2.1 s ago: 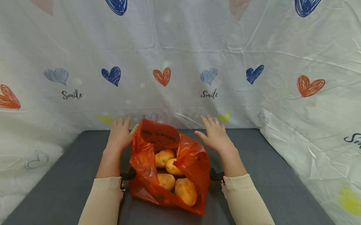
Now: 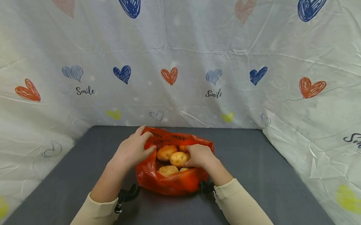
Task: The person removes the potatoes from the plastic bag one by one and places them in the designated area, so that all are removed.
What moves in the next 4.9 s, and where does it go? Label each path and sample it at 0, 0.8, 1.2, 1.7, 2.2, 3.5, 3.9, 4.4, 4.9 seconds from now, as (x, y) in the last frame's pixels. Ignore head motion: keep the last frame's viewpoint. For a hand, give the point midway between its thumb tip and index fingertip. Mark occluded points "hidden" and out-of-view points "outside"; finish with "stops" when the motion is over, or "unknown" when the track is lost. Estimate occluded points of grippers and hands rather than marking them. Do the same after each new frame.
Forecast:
yellow potato: (180, 159) (185, 145) (191, 139) (205, 130) (217, 130) (225, 144) (223, 148) stops
right hand: (183, 160) (188, 147) (192, 138) (209, 128) (220, 128) (228, 142) (227, 146) (227, 143) (226, 141)

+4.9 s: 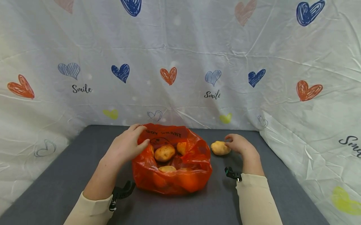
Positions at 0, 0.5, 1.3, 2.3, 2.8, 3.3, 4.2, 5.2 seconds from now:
yellow potato: (167, 170) (167, 170) (167, 170) (165, 171) (166, 171) (168, 164) (185, 144) (216, 133)
right hand: (224, 142) (209, 133) (175, 154) (164, 175) (164, 175) (171, 164) (188, 145) (219, 134)

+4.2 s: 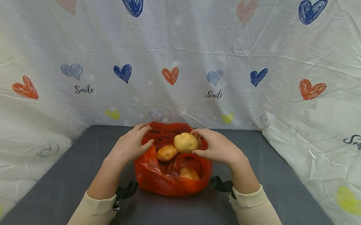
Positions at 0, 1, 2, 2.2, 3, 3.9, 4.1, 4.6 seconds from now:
yellow potato: (187, 143) (218, 132) (237, 142) (240, 143) (242, 148) stops
right hand: (190, 144) (221, 133) (241, 144) (244, 144) (246, 148) (229, 128) (219, 130) (193, 146)

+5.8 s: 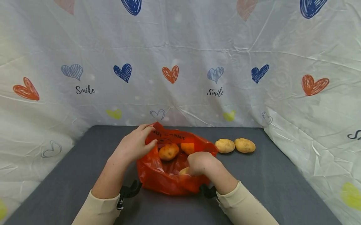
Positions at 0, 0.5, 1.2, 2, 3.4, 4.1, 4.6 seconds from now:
yellow potato: (187, 173) (181, 160) (199, 143) (229, 148) (227, 158) stops
right hand: (187, 173) (179, 161) (198, 143) (227, 147) (227, 149) (207, 138) (168, 164)

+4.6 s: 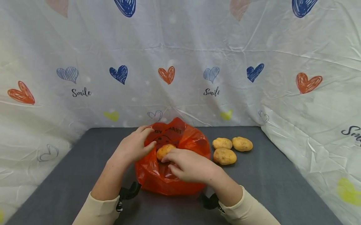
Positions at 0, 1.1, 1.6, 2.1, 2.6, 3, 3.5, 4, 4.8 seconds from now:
yellow potato: hidden (187, 143) (185, 145) (183, 145) (181, 145) (185, 141) (204, 128) (230, 121) (249, 144)
right hand: (165, 164) (187, 149) (185, 149) unknown

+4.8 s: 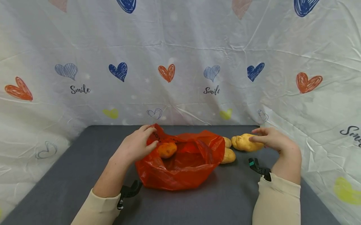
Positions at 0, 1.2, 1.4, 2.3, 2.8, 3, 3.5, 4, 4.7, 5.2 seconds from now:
yellow potato: (249, 142) (247, 155) stops
yellow potato: (166, 149) (166, 149) (166, 149) (166, 149) (166, 149) (166, 149) (166, 149) (169, 153) (172, 155) (186, 141)
right hand: (249, 135) (249, 147) (249, 147) (237, 127) (196, 130) (177, 144) (168, 156) (170, 156) (175, 156) (188, 140)

